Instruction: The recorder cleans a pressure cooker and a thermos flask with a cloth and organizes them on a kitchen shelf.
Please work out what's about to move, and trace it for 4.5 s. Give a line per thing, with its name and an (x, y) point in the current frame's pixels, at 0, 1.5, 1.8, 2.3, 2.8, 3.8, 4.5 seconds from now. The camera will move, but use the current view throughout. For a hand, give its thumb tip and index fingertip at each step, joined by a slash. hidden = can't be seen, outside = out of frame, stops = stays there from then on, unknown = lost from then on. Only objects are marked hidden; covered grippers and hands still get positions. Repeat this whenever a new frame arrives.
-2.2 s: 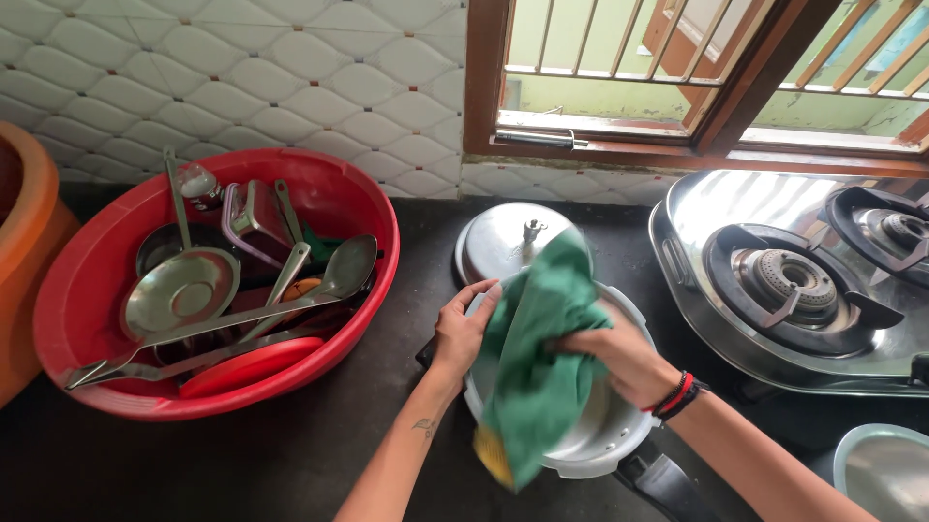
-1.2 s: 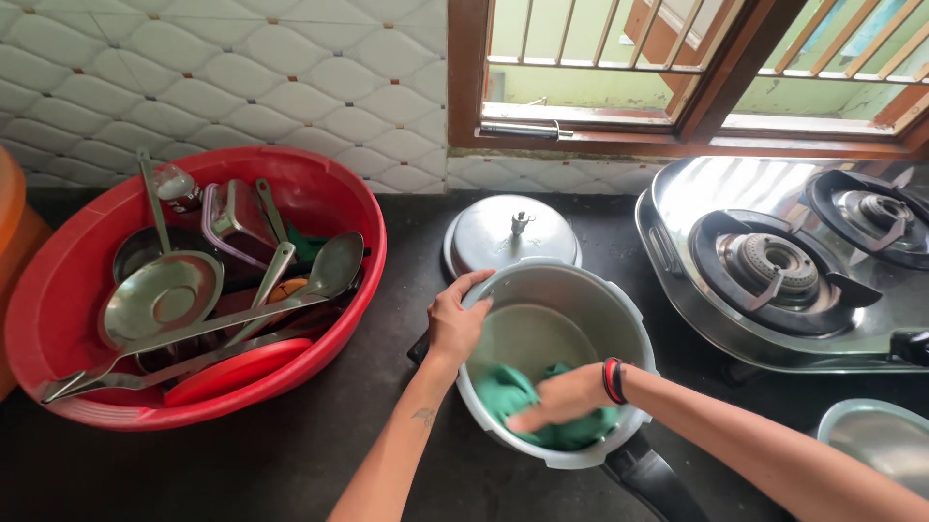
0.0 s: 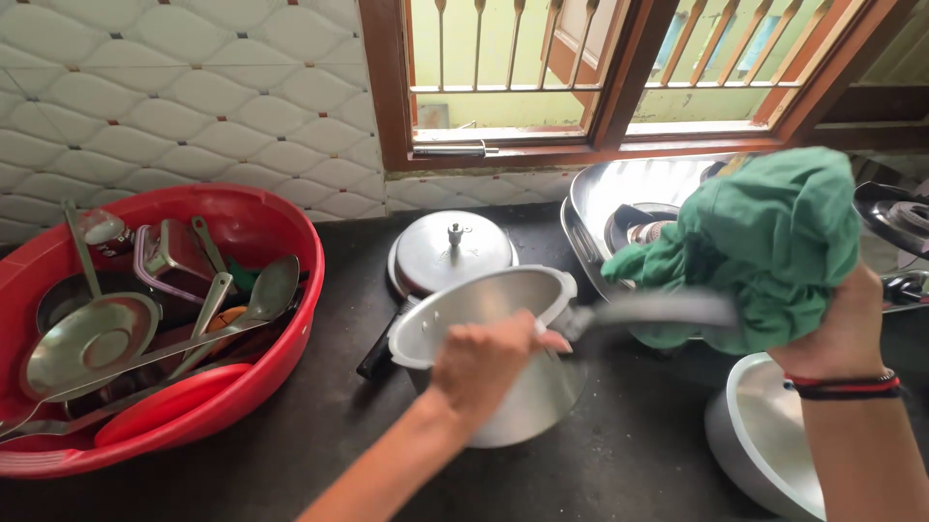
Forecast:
green cloth with yellow trim: (755, 246) (462, 314) (542, 297) (500, 253) (558, 302) (544, 281) (500, 243)
large aluminium pressure cooker pot: (491, 355) (447, 358) (468, 347) (458, 362) (465, 322) (453, 320) (454, 330)
left hand: (565, 348)/(508, 351) (404, 286)/(395, 315) (408, 277)/(385, 316) (407, 279)/(382, 315) (401, 241)/(398, 286) (375, 260)/(382, 296) (369, 273)/(386, 296)
right hand: (825, 226)/(780, 218) (481, 294)/(481, 259) (546, 288)/(530, 290) (478, 283)/(480, 250) (551, 315)/(518, 312) (534, 311)/(555, 289) (510, 273)/(519, 254)

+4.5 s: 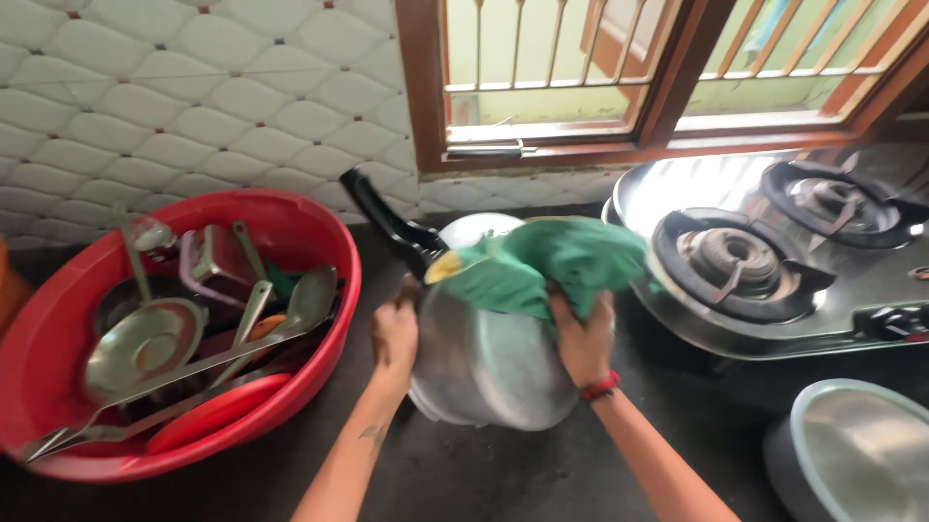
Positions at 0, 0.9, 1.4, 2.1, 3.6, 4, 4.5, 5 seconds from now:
green cloth with yellow trim: (544, 264) (507, 305) (531, 394) (630, 423) (671, 404) stops
large aluminium pressure cooker pot: (491, 348) (461, 290) (541, 318) (502, 358) (500, 435) stops
pressure cooker lid with black handle: (479, 232) (479, 232) (479, 232) (479, 232) (479, 232) (477, 280) (476, 236) (521, 291)
left hand: (405, 289)/(421, 312) (429, 277)/(454, 285) (471, 264)/(476, 287) (420, 296)/(445, 306) (391, 386)/(360, 357) (412, 365)/(403, 356) (471, 278)/(438, 284) (573, 446)/(530, 410)
right hand: (555, 296)/(564, 275) (456, 395)/(440, 349) (511, 483)/(492, 455) (591, 426)/(592, 404) (552, 389)/(557, 381) (519, 337)/(521, 328) (461, 229)/(463, 273) (505, 368)/(521, 373)

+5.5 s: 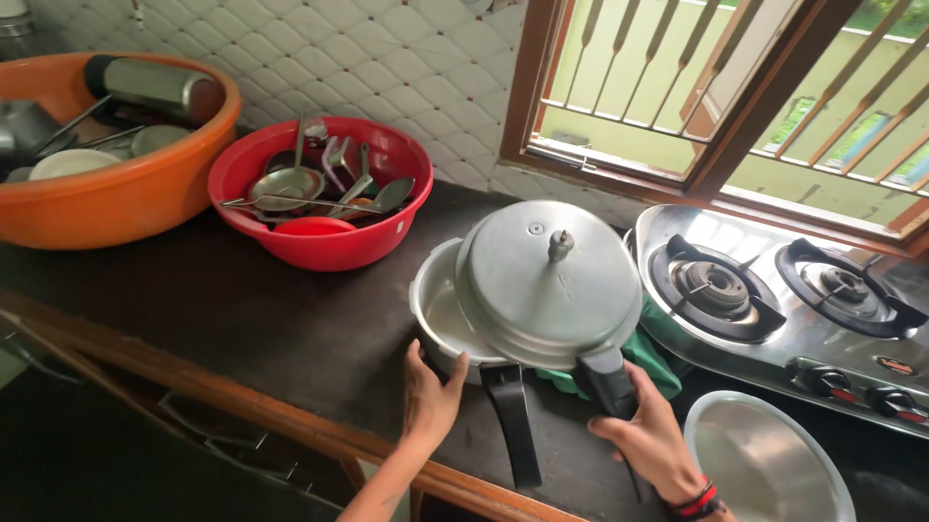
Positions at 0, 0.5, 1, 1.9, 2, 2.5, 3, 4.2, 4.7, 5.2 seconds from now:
large aluminium pressure cooker pot: (467, 316) (488, 343) (484, 345) (483, 342) (481, 343) (481, 341) (475, 339) (475, 347) (190, 312) hidden
pressure cooker lid with black handle: (552, 278) (497, 290) (490, 294) (489, 291) (489, 289) (488, 286) (482, 283) (491, 299) (182, 246) hidden
left hand: (465, 358)/(415, 340) (513, 407)/(517, 416) (497, 409)/(488, 427) (445, 375)/(506, 418) (443, 379)/(502, 418) (456, 370)/(494, 407) (494, 388)/(486, 374) (408, 285)/(418, 305) outside/(10, 353) unknown
right hand: (590, 418)/(606, 357) (539, 413)/(556, 365) (523, 407)/(547, 370) (547, 379)/(486, 424) (542, 388)/(497, 424) (509, 398)/(465, 416) (499, 408)/(483, 426) (545, 451)/(549, 435) (384, 411)/(381, 380) outside

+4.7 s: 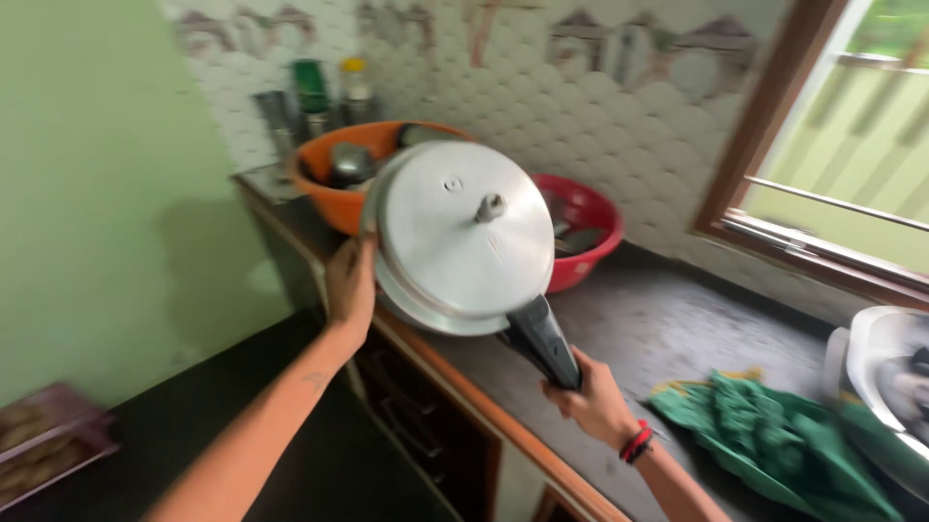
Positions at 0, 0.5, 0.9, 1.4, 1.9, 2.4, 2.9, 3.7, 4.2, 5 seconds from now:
large aluminium pressure cooker pot: (443, 276) outside hidden hidden hidden hidden hidden hidden hidden hidden
pressure cooker lid with black handle: (464, 229) outside hidden hidden hidden hidden hidden hidden hidden hidden
left hand: (368, 231)/(376, 266) outside unknown
right hand: (543, 388)/(544, 366) (111, 337)/(131, 306) outside unknown

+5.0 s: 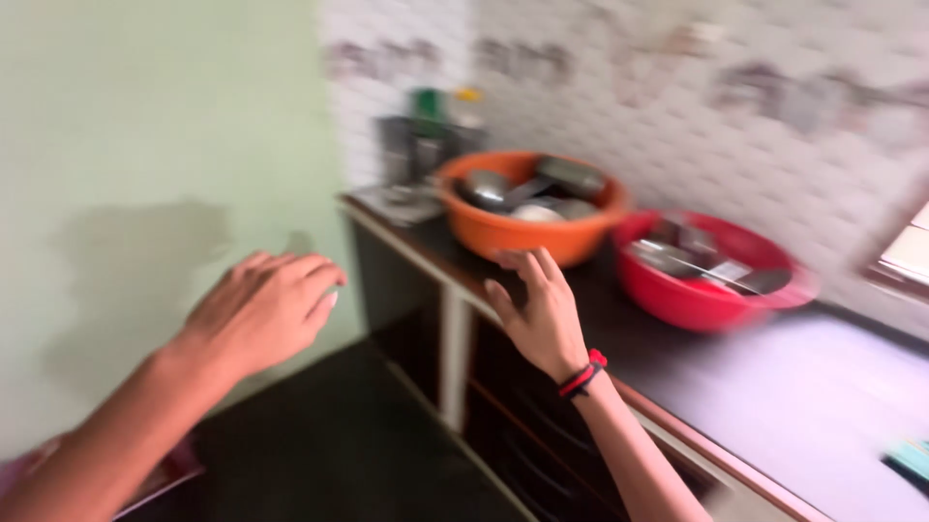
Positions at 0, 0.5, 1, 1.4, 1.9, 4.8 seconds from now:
left hand: (334, 295)/(339, 282) (854, 458)/(867, 448) outside outside unknown
right hand: (491, 286)/(496, 251) outside outside unknown

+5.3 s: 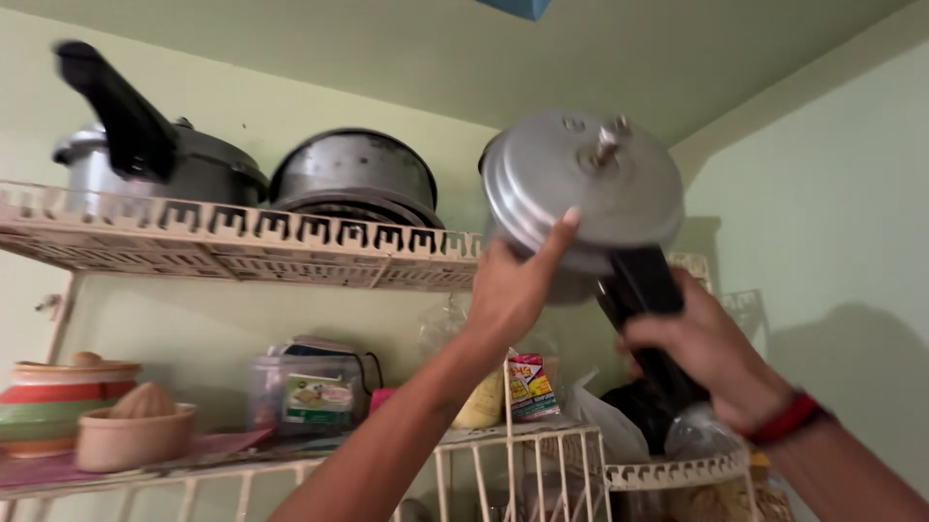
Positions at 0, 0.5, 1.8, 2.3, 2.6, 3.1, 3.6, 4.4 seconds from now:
small lidded pressure cooker: (581, 203) (513, 167) (484, 200) (479, 204) (472, 204) (478, 207) (494, 217) (493, 220)
olive green plastic bucket: (549, 182) (549, 182) (552, 187) (554, 188) (576, 191) (580, 187) (584, 193) (596, 197)
left hand: (578, 221)/(516, 242) (531, 160)/(493, 172) (506, 179)/(463, 197) (503, 181)/(483, 192) (499, 187)/(469, 199) (505, 200)/(469, 204) (491, 162)/(492, 174) (481, 215)/(464, 178)
right hand: (626, 338)/(631, 290) (536, 211)/(527, 213) (552, 234)/(595, 187) (544, 233)/(586, 190) (585, 235)/(620, 201) (567, 236)/(603, 191) (564, 241)/(612, 192) (580, 235)/(590, 220)

